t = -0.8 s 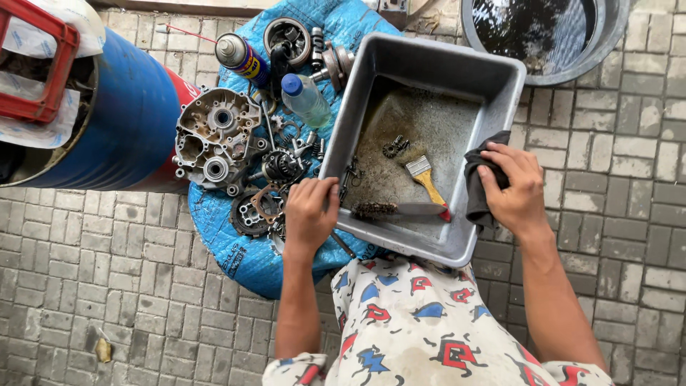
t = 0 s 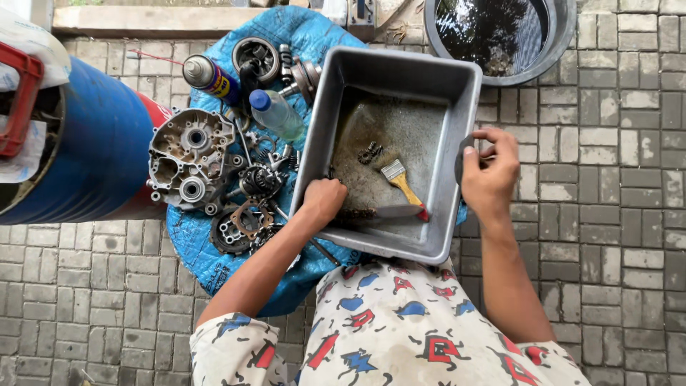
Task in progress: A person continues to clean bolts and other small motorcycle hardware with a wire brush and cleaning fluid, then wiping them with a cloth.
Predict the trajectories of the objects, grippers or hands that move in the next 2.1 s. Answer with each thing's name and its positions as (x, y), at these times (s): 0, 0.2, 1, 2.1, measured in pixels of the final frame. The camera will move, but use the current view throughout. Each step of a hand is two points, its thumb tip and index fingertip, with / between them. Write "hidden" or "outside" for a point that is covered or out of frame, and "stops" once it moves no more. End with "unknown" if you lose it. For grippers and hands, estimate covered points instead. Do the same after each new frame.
dark grey cloth: (463, 163) (471, 177) (443, 184) (450, 177)
right hand: (470, 151)/(474, 137) (494, 153)/(503, 142) (446, 186)/(459, 160) (389, 227)/(383, 205)

